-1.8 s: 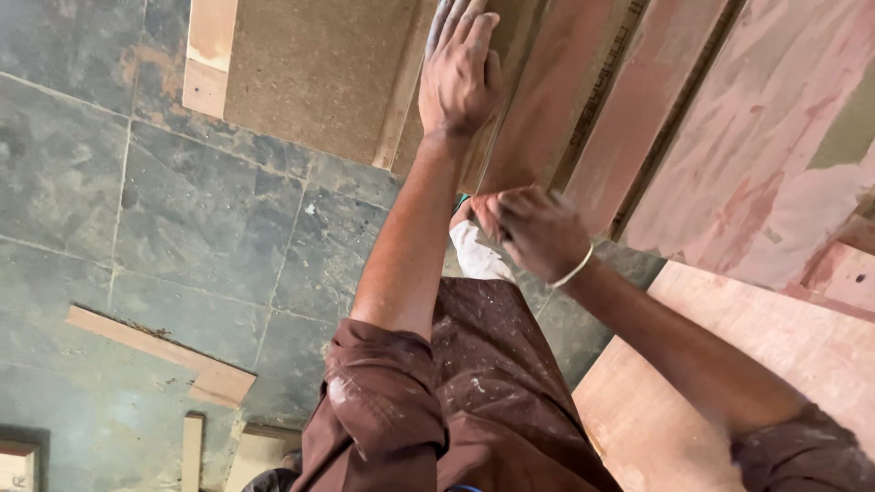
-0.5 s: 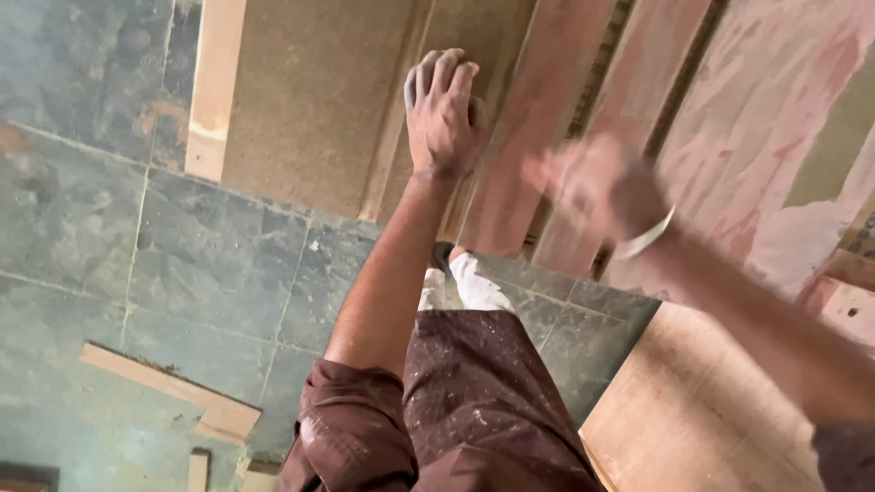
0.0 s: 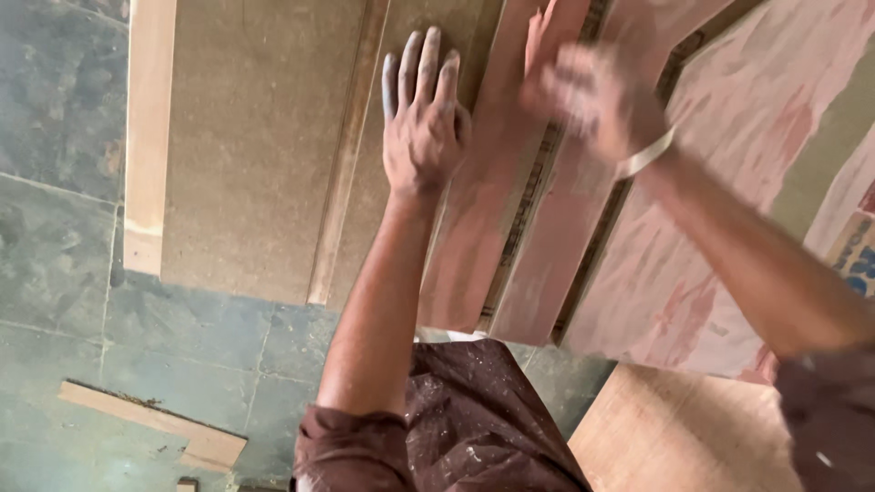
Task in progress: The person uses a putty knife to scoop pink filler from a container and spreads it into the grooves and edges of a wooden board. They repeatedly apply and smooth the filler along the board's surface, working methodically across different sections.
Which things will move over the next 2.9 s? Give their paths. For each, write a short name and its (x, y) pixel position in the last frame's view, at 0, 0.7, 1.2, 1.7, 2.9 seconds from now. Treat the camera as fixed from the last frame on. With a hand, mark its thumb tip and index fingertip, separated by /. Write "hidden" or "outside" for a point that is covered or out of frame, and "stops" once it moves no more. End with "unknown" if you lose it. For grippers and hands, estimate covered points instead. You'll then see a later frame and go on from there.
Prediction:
putty knife coated in pink filler: (541, 85) (512, 128) (588, 275) outside outside
left hand: (448, 109)/(448, 57) (449, 95)/(450, 38) (498, 119)/(501, 76) (796, 210)/(830, 178) outside
right hand: (582, 103)/(551, 83) (522, 131)/(539, 125) (598, 284)/(584, 301) outside outside

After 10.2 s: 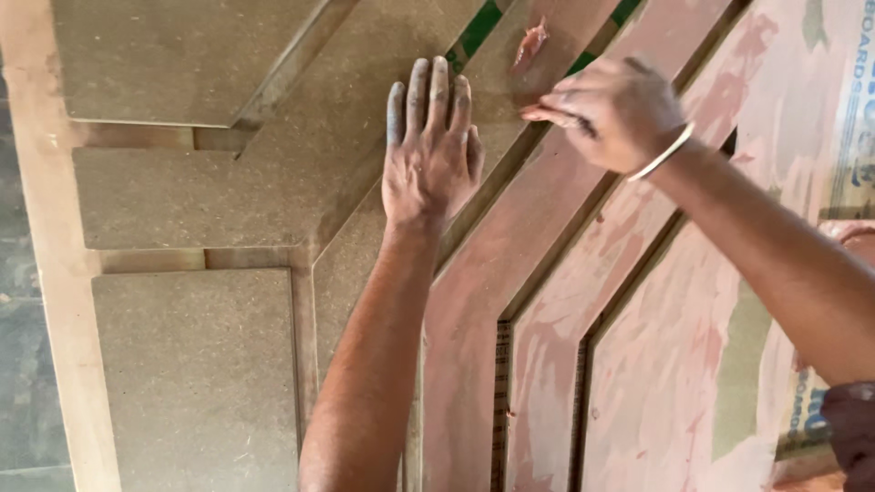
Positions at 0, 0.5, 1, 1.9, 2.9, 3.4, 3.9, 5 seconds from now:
putty knife coated in pink filler: (552, 115) (560, 35) (532, 44) (558, 55) (482, 175) (393, 276) (427, 268) (430, 294)
left hand: (469, 124)/(457, 70) (469, 128)/(455, 70) (430, 136)/(423, 56) (361, 193)/(348, 139) (302, 256)/(285, 205) (305, 253)/(289, 203) (300, 250)/(290, 204) (304, 249)/(299, 206)
right hand: (576, 94)/(550, 96) (552, 112)/(556, 94) (535, 39)/(546, 32) (554, 65)/(555, 55) (494, 200)/(479, 181) (404, 277)/(394, 273) (430, 285)/(415, 265) (425, 306)/(437, 297)

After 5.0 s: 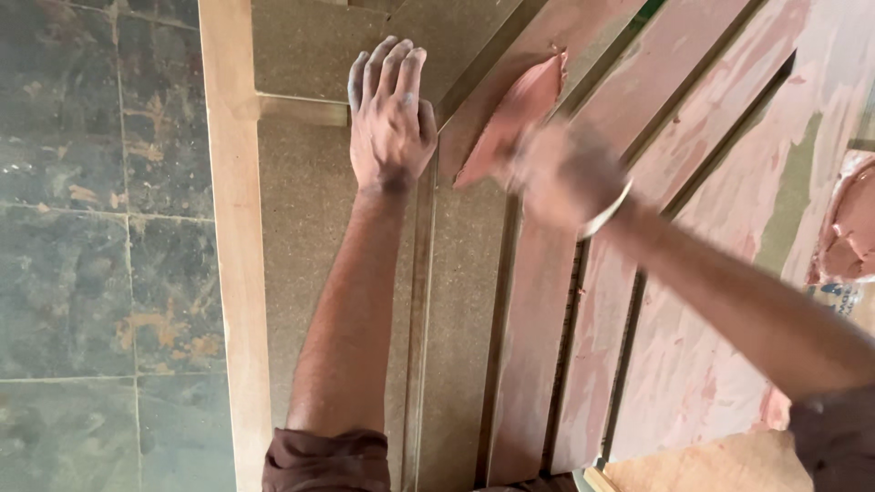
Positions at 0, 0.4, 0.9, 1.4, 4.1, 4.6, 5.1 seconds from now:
putty knife coated in pink filler: (514, 161) (499, 117) (551, 57) (605, 2) outside (537, 66) outside
left hand: (408, 97)/(414, 45) (404, 97)/(410, 49) (417, 106)/(426, 67) (414, 105)/(425, 68) (420, 94)/(429, 51) stops
right hand: (511, 172)/(519, 167) (502, 122)/(504, 125) (565, 77)/(534, 58) (608, 21)/(603, 8) outside (565, 88)/(534, 67) outside

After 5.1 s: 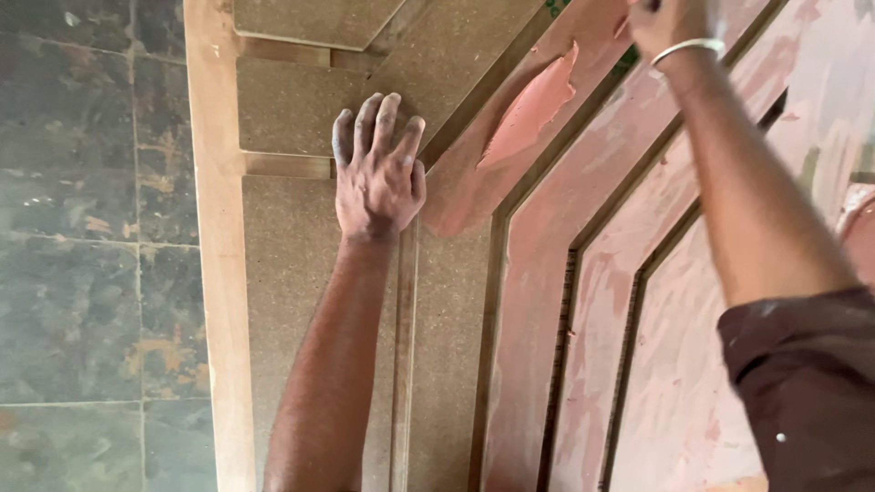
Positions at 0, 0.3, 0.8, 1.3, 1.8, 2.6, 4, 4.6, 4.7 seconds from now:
putty knife coated in pink filler: (637, 7) (506, 143) (474, 224) (515, 143) (560, 325) (820, 266) (819, 250) (560, 217) (511, 214)
left hand: (411, 160)/(416, 121) (408, 156)/(416, 123) (404, 157)/(415, 129) (414, 151)/(423, 126) (403, 152)/(408, 119) (769, 277)/(781, 246) (740, 266)/(738, 246) (433, 289)/(418, 260) (428, 287)/(414, 258)
right hand: (633, 8)/(642, 4) (520, 154)/(526, 151) (499, 243)/(463, 239) (521, 160)/(522, 158) (573, 326)/(555, 318) (808, 291)/(815, 269) (811, 263)/(812, 257) (580, 230)/(568, 216) (545, 216)/(526, 203)

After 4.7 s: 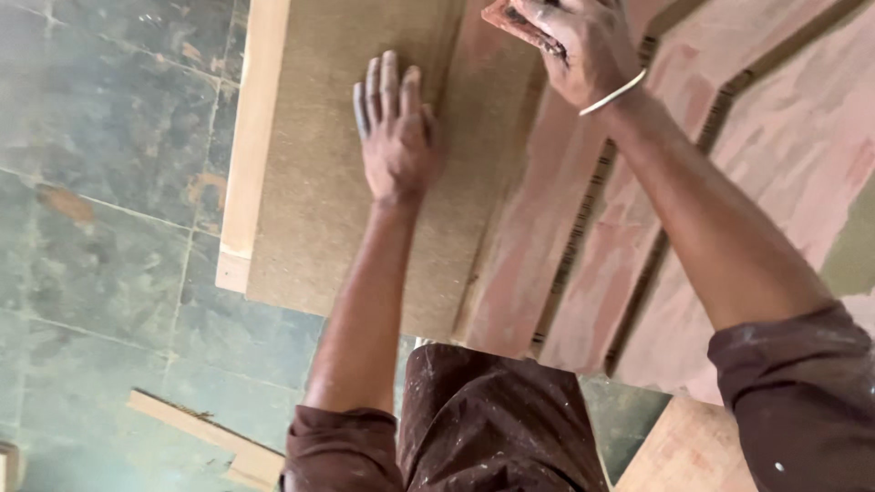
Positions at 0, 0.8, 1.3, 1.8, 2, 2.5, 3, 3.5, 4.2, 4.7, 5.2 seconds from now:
putty knife coated in pink filler: (520, 22) (489, 80) (497, 189) (513, 158) (532, 65) (558, 12) (529, 156) (508, 198) (492, 190) (477, 157) (468, 293)
left hand: (420, 105)/(409, 67) (420, 131)/(414, 84) (426, 134)/(420, 92) (431, 133)/(425, 89) (429, 135)/(422, 90) (427, 131)/(423, 87) (429, 132)/(425, 88) (428, 131)/(423, 91) (400, 165)/(399, 143) (394, 189)/(385, 161) (392, 199)/(386, 176)
right hand: (559, 29)/(537, 5) (495, 83)/(511, 95) (509, 184)/(497, 168) (506, 149)/(514, 144) (540, 86)/(531, 69) (572, 23)/(568, 13) (526, 141)/(523, 131) (504, 180)/(499, 165) (497, 212)/(482, 189) (497, 173)/(479, 157) (462, 292)/(483, 288)

